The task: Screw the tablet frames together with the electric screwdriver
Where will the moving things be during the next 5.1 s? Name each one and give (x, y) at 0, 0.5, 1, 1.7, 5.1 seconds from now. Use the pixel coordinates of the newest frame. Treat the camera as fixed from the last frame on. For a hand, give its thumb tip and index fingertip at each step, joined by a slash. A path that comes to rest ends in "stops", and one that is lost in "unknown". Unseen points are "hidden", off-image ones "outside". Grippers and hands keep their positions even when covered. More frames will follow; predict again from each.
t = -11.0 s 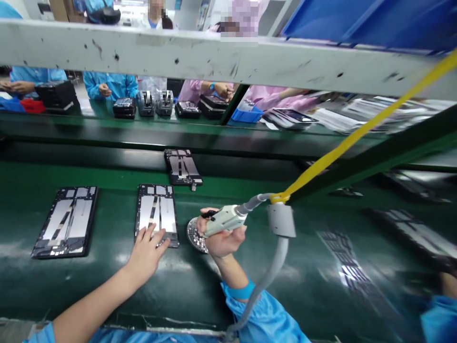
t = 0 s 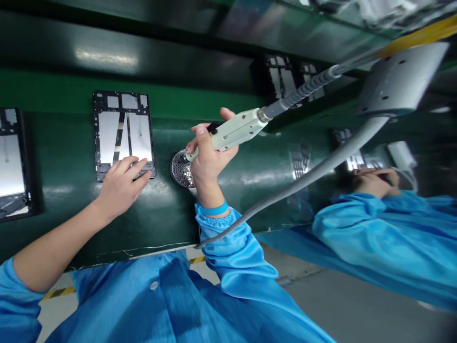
white electric screwdriver: (234, 131) (254, 139) (209, 147) (197, 153) (195, 126)
left hand: (145, 179)/(149, 175) (149, 178)/(151, 177) (150, 178)/(151, 176) (149, 179)/(151, 176) (145, 175)/(146, 161)
right hand: (200, 126)/(217, 114) (207, 131)/(227, 119) (170, 144)/(189, 126) (156, 155)/(172, 137) (318, 117)/(288, 99)

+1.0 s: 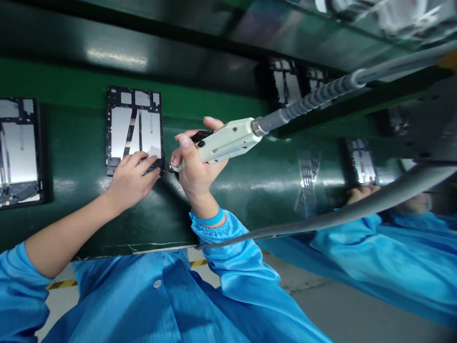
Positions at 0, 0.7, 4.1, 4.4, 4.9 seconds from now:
white electric screwdriver: (223, 143) (211, 148) (211, 121) (207, 118) (254, 132)
left hand: (157, 174)/(158, 172) (156, 175)/(158, 172) (152, 170)/(154, 157) (152, 171)/(154, 160) (152, 174)/(156, 166)
right hand: (184, 139)/(203, 122) (169, 149)/(185, 131) (339, 116)/(309, 98) (175, 143)/(205, 93) (213, 133)/(214, 137)

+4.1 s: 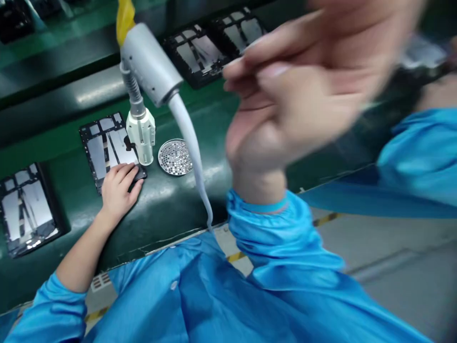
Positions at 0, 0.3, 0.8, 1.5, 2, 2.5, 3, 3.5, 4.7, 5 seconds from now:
white electric screwdriver: (141, 133) (143, 131) (192, 119) (186, 119) (160, 150) (158, 160) (172, 139) (210, 124) stops
black tablet frame with silver panel: (111, 151) (111, 151) (111, 151) (115, 159) (121, 163) (123, 162) (117, 166) (118, 162) stops
left hand: (141, 182)/(139, 170) (141, 183)/(140, 173) (142, 186)/(143, 177) (101, 170)/(97, 160) (108, 178)/(113, 167) (110, 177)/(115, 167) (140, 191)/(144, 184) (139, 195)/(145, 185) (136, 194)/(138, 191) (135, 196)/(139, 189)
right hand: (227, 85)/(200, 82) (132, 158)/(136, 113) (165, 134)/(170, 135) (163, 136)/(167, 133) (138, 170)/(137, 163) (134, 178)/(142, 174) (144, 161)/(145, 153) (172, 141)/(176, 136) (168, 144)/(174, 135) (168, 144)/(172, 137)

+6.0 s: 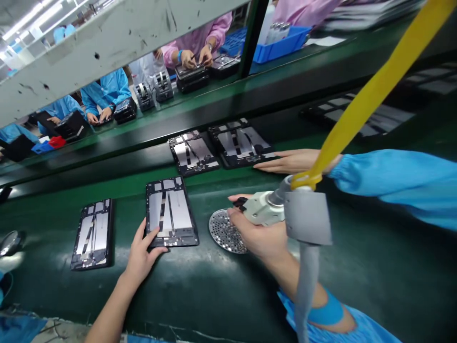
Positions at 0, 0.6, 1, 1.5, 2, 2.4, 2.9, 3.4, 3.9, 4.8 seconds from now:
white electric screwdriver: (264, 208) (235, 203) (240, 204) (254, 202) (248, 202) (260, 203) (256, 203) (258, 203) (253, 201) (294, 191)
black tablet frame with silver panel: (171, 212) (109, 180) (99, 176) (90, 180) (90, 180) (90, 180) (90, 180) (90, 180) (90, 180) hidden
black tablet frame with silver panel: (193, 152) (193, 152) (193, 152) (176, 152) (163, 179) (167, 222) (172, 218) (177, 210) (179, 202) (179, 202)
left hand: (163, 247)/(157, 229) (92, 191)/(90, 186) (106, 174)/(104, 174) (174, 176)/(162, 163) (153, 181)/(149, 178) (155, 233)/(152, 220) (184, 250)/(185, 239) (197, 243)/(199, 238) (195, 233)/(198, 230) (199, 241)/(201, 237)
right hand: (230, 207)/(233, 201) (220, 209)/(227, 211) (222, 211)/(228, 212) (222, 207)/(218, 201) (226, 207)/(233, 206) (225, 208)/(232, 201) (226, 207)/(232, 200) (231, 206)/(237, 202) (234, 205)/(236, 198) (241, 191)/(293, 158)

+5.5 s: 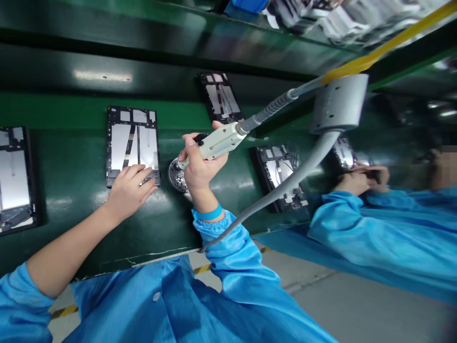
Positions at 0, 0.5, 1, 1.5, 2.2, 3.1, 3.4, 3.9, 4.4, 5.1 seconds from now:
white electric screwdriver: (220, 142) (213, 141) (213, 143) (214, 143) (215, 154) (224, 152) (228, 150) (222, 147) (231, 145) (193, 158)
left hand: (154, 185)/(153, 183) (154, 186)/(154, 183) (154, 186)/(154, 183) (153, 186)/(154, 184) (156, 185)/(155, 182) (156, 186)/(157, 183) (149, 178)/(151, 172) (114, 157)/(119, 151) stops
right hand: (190, 139)/(215, 120) (184, 142)/(203, 126) (182, 143)/(201, 132) (182, 143)/(202, 129) (179, 155)/(203, 138) (188, 151)/(211, 136) (197, 148)/(219, 137) (191, 150)/(212, 137) (190, 148)/(219, 125) (155, 165)/(178, 135)

